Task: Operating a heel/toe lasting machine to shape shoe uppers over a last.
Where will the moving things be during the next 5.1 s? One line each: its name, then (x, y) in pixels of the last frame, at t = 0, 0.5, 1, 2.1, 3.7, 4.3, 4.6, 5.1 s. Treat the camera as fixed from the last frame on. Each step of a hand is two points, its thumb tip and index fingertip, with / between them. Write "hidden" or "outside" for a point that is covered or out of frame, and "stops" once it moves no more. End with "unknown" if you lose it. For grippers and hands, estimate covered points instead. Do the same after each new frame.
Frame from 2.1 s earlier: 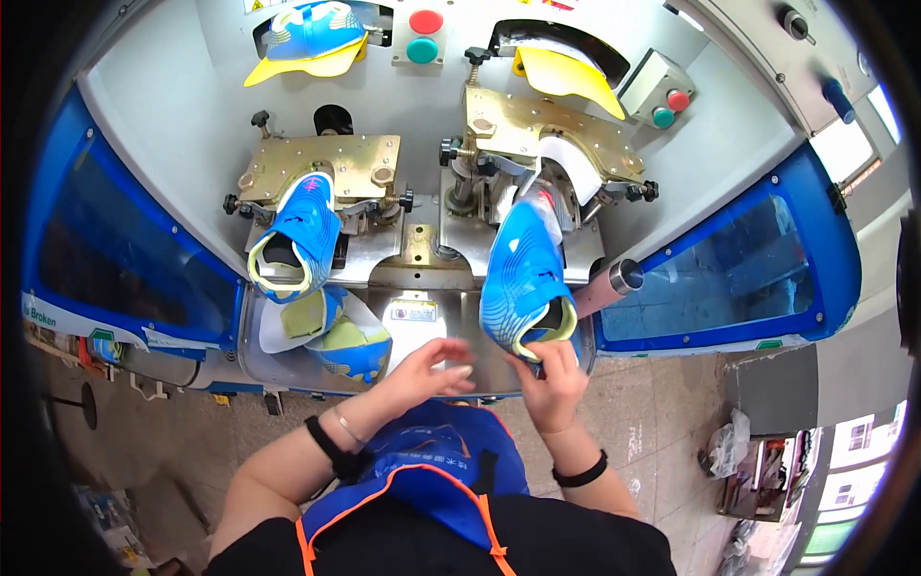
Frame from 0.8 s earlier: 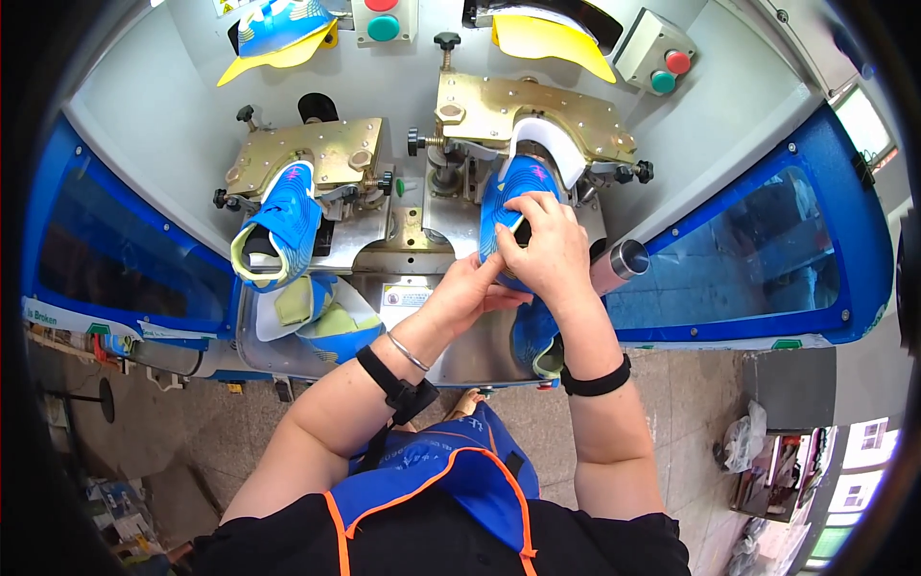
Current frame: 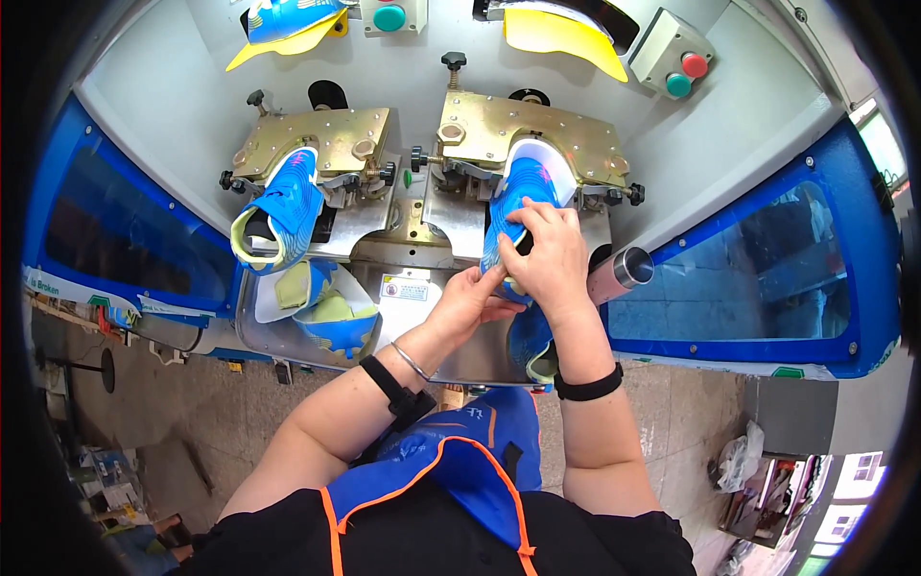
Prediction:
blue shoe upper: (341, 320) (341, 320) (342, 325) (558, 45) (565, 14) stops
blue shoe upper: (295, 289) (295, 289) (295, 289) (295, 289) (341, 347) (474, 353) (573, 349) (543, 327)
left hand: (501, 261)/(508, 278) (485, 289)/(488, 296) (323, 351)/(330, 364) (318, 209)/(368, 200) (276, 326)/(292, 324) (459, 344)/(477, 345) (497, 324)/(502, 338) (350, 319)/(363, 328)
right hand: (508, 238)/(518, 220) (512, 250)/(514, 228) (356, 354)/(366, 322) (577, 109)/(610, 92) (387, 310)/(386, 329) (481, 422)/(495, 411) (537, 391)/(549, 383) (537, 362)/(547, 352)

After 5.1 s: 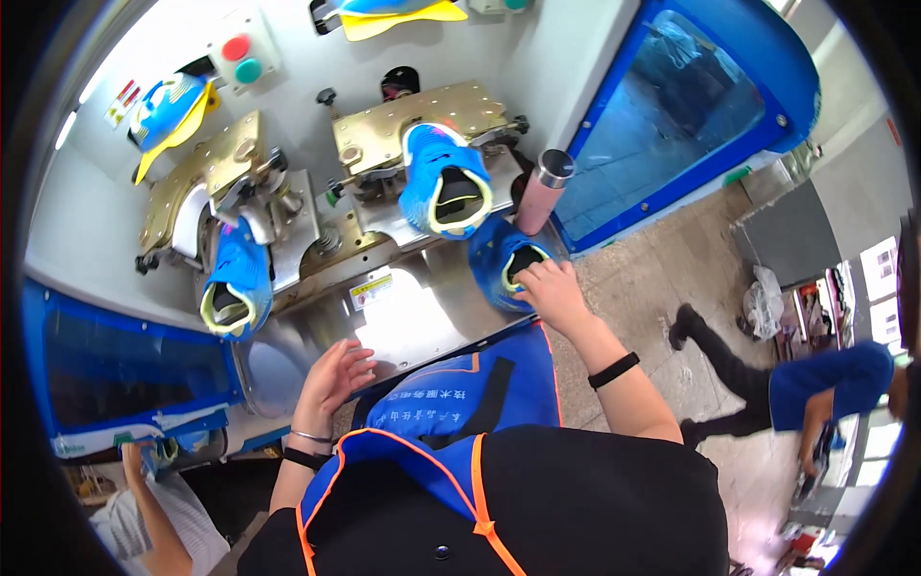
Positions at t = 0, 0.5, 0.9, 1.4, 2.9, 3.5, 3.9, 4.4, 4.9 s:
blue shoe upper: (237, 279) (242, 282) (254, 269) hidden hidden (260, 260) (259, 278) (302, 289) (402, 329)
left hand: (342, 341)/(357, 344) (210, 319)/(228, 307) (237, 263)/(251, 253) (357, 185)/(375, 182) (367, 181)/(388, 180) (234, 295)/(246, 283) (248, 311)/(266, 306) (263, 345)/(275, 324) (381, 361)/(387, 340)
right hand: (523, 297)/(528, 284) (430, 340)/(433, 334) (423, 364)/(417, 338) (439, 344)/(428, 320) (438, 351)/(428, 324) (462, 384)/(450, 344) (481, 375)/(463, 333) (479, 373)/(466, 334) (435, 377)/(430, 365)

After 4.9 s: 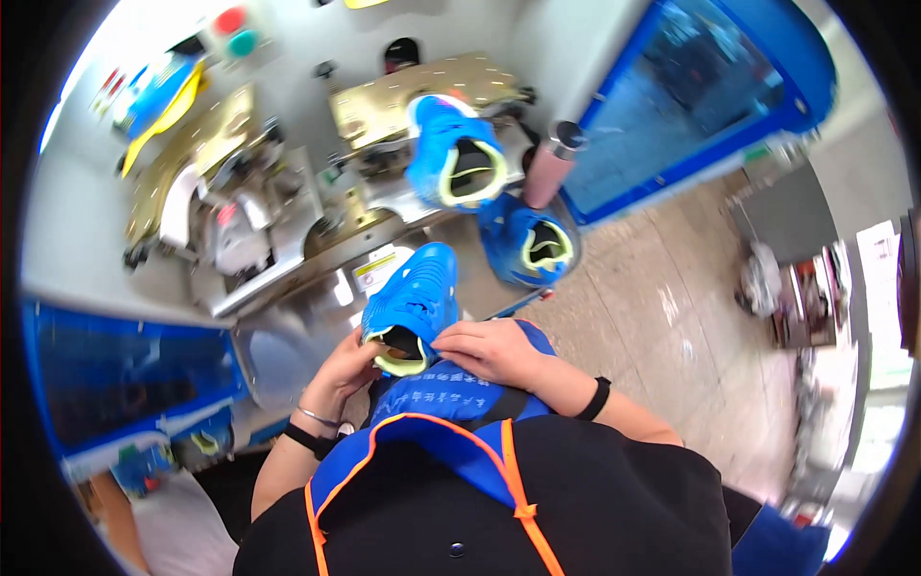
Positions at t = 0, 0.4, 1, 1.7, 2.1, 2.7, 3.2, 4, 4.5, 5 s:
blue shoe upper: (410, 307) (515, 250) (542, 232) (524, 231) (520, 249) stops
blue shoe upper: (158, 95) (158, 95) (158, 95) (158, 95) (158, 95) (135, 160) (220, 267) (228, 252) (233, 252) (239, 246)
left hand: (389, 342)/(394, 319) (469, 269)/(484, 276) (503, 235)/(490, 238) (455, 253)/(470, 259) (340, 310)/(361, 305) (259, 394)/(279, 381) (230, 301)/(258, 285) (226, 283)/(256, 271) (229, 282)/(261, 274) (247, 296)/(268, 283)
right hand: (450, 355)/(444, 344) (492, 332)/(508, 308) (536, 278)/(555, 263) (526, 259)/(542, 234) (366, 209)/(359, 201) (167, 187)/(167, 161) (240, 326)/(224, 295) (219, 292)/(208, 257) (226, 294)/(212, 256) (251, 316)/(218, 270)

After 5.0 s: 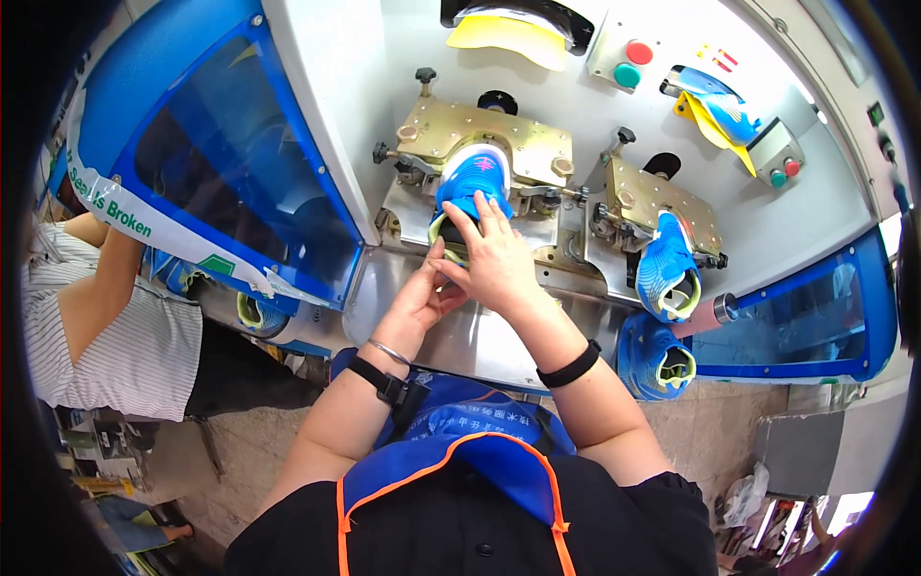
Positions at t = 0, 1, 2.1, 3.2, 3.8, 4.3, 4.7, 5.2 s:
blue shoe upper: (668, 268) (668, 268) (627, 359) outside hidden hidden hidden hidden
stack of blue shoe uppers: hidden (653, 353) (653, 353) outside hidden hidden hidden hidden
left hand: (437, 241)/(454, 245) (571, 333)/(570, 323) (616, 388)/(609, 371) (588, 549)/(601, 539) outside outside outside/(486, 572) (470, 531)/(468, 515)
right hand: (444, 263)/(452, 203) (702, 401)/(686, 405) (656, 368)/(629, 363) outside unknown

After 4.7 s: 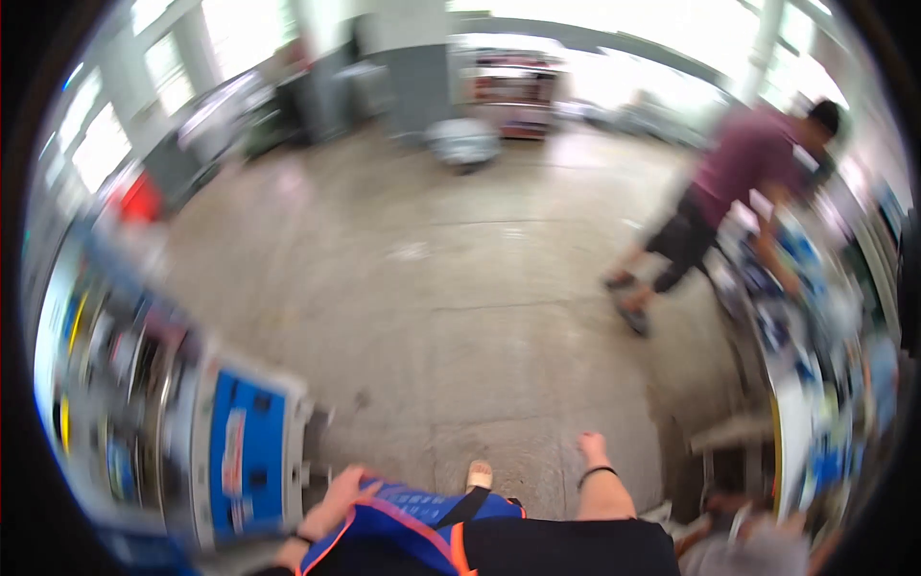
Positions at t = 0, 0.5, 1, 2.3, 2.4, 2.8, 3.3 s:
left hand: (378, 488)/(370, 480) (297, 500)/(293, 498) (139, 479)/(134, 482) stops
right hand: (572, 435)/(572, 431) (430, 425)/(435, 425) (224, 400)/(225, 401) (213, 481)/(200, 482) (210, 481)/(196, 482) (216, 493)/(193, 480) (208, 506)/(199, 507)

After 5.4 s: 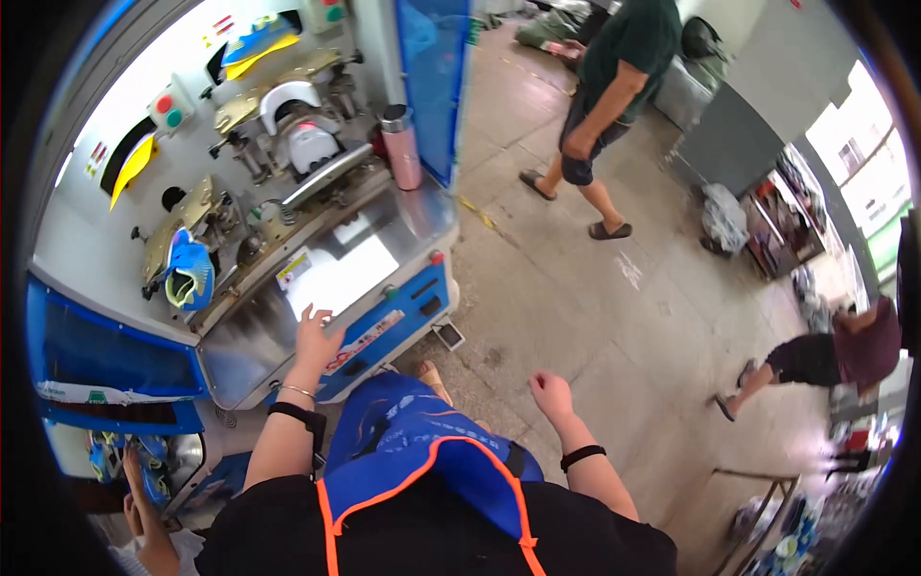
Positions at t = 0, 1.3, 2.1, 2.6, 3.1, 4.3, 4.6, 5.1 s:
blue shoe upper: (256, 40) (310, 134) (296, 152) (308, 145) (310, 146) (324, 154) (326, 158) (328, 172)
left hand: (340, 331)/(328, 315) (303, 204)/(315, 200) (305, 171)/(319, 162) (295, 171)/(319, 158) (295, 173)/(320, 163) (307, 183)/(329, 174) (317, 192)/(333, 185) (317, 215)/(347, 207)
right hand: (530, 378)/(534, 380) (337, 178)/(327, 172) (292, 160)/(294, 136) (299, 161)/(305, 142) (299, 165)/(305, 145) (310, 173)/(310, 151) (315, 178)/(308, 152) (365, 224)/(349, 191)

